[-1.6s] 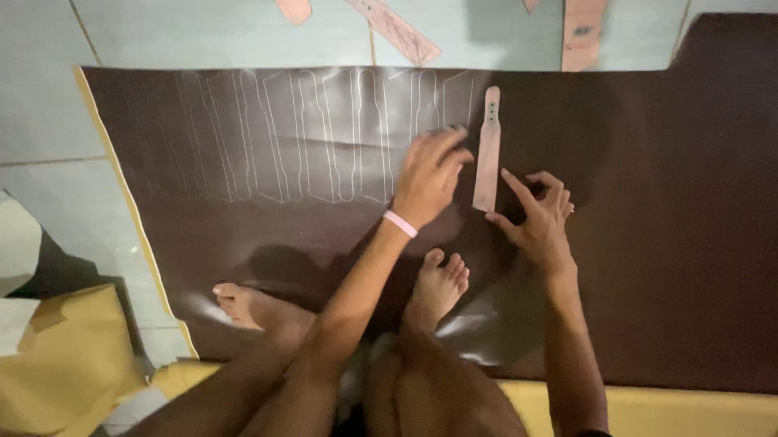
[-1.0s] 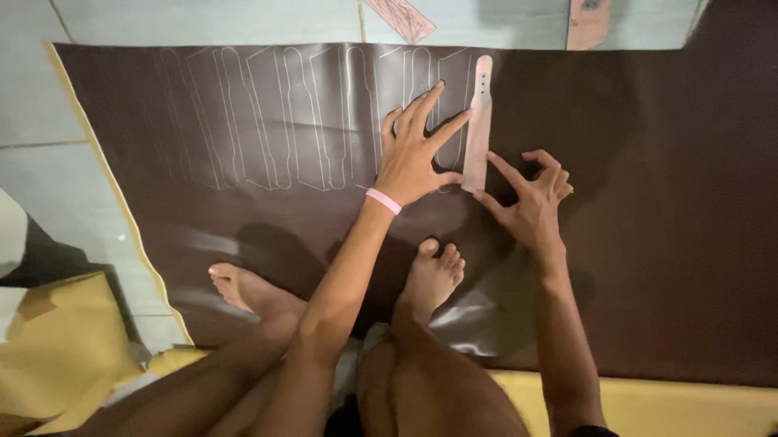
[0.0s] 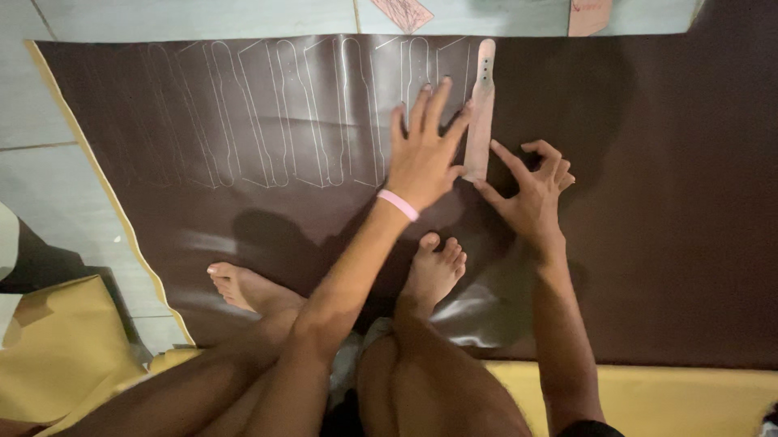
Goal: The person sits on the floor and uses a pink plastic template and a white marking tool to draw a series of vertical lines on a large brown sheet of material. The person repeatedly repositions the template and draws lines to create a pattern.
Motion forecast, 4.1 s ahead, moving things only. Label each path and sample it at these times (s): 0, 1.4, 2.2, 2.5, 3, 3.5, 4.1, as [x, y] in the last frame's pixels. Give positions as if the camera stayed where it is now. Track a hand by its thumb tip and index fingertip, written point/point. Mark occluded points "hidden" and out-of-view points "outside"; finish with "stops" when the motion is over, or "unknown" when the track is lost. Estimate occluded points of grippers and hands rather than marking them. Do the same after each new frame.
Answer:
pink strap template with holes: [480, 112] [489, 107] [488, 113] [487, 113] [485, 111] [484, 108] [452, 103]
thin white marking pen: [570, 178] [516, 49] [488, 188] [484, 196] [488, 187] [499, 79] [543, 70]
left hand: [464, 171]/[470, 109] [513, 124]/[494, 84] [464, 150]/[482, 97] [467, 154]/[483, 96] [464, 157]/[481, 102] [463, 155]/[483, 126] [462, 154]/[460, 121]
right hand: [481, 184]/[501, 148] [543, 59]/[525, 52] [514, 211]/[499, 200] [515, 217]/[500, 207] [521, 202]/[507, 193] [526, 89]/[512, 81] [576, 86]/[563, 76]

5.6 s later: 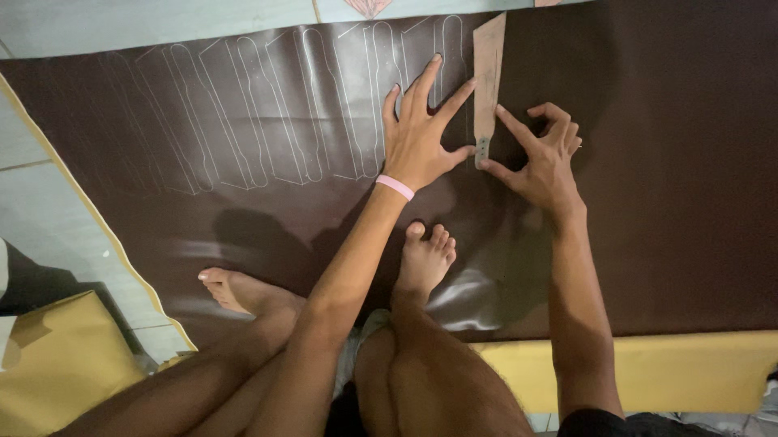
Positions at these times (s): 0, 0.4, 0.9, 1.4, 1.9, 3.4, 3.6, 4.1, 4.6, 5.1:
pink strap template with holes: [486, 90] [486, 90] [487, 89] [489, 93] [494, 97] [493, 97] [494, 94] [492, 96] [494, 114] [492, 110]
thin white marking pen: [576, 142] [574, 142] hidden hidden hidden [503, 37] [530, 21] [518, 121] [510, 189] [507, 172]
left hand: [472, 156]/[475, 82] [474, 160]/[474, 81] [486, 145]/[488, 96] [492, 158]/[506, 127] [481, 158]/[508, 126] [501, 127]/[493, 121] [497, 130]/[492, 121] [479, 161]/[486, 95] [484, 174]/[488, 120] [483, 173]/[492, 120]
right hand: [480, 170]/[500, 115] [479, 169]/[499, 114] [501, 149]/[519, 106] [502, 179]/[482, 164] [523, 53]/[505, 55] [540, 39]/[522, 36] [577, 32]/[551, 28] [518, 190]/[506, 168] [534, 216]/[520, 193] [535, 191]/[521, 177]

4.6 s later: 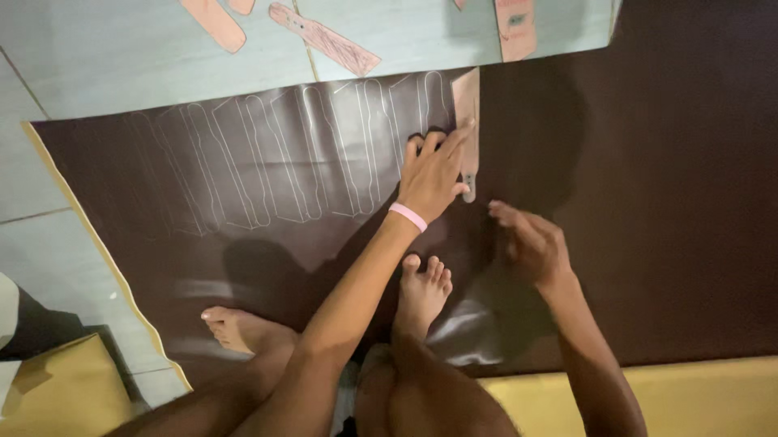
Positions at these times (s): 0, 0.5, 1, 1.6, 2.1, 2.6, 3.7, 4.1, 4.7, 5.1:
pink strap template with holes: [468, 134] [466, 130] [444, 114] [485, 136] [483, 124] [483, 118] stops
thin white marking pen: [489, 204] [483, 189] [507, 175] [542, 177] [571, 178] [574, 175] [573, 177] [557, 151] [527, 100] [501, 56]
left hand: [464, 191]/[463, 139] [463, 190]/[466, 140] [459, 170]/[455, 134] [483, 165]/[493, 161] [470, 182]/[468, 111] [471, 179]/[471, 113] [476, 175]/[474, 122] [484, 183]/[499, 157] [483, 172]/[500, 150] [495, 143]/[504, 113]
right hand: [515, 229]/[497, 208] [512, 205]/[496, 193] [538, 186]/[525, 181] [526, 188]/[540, 161] [483, 192]/[499, 148] [480, 190]/[499, 147] [483, 187]/[505, 143] [526, 166]/[511, 151] [498, 146]/[490, 140] [550, 64]/[522, 65]

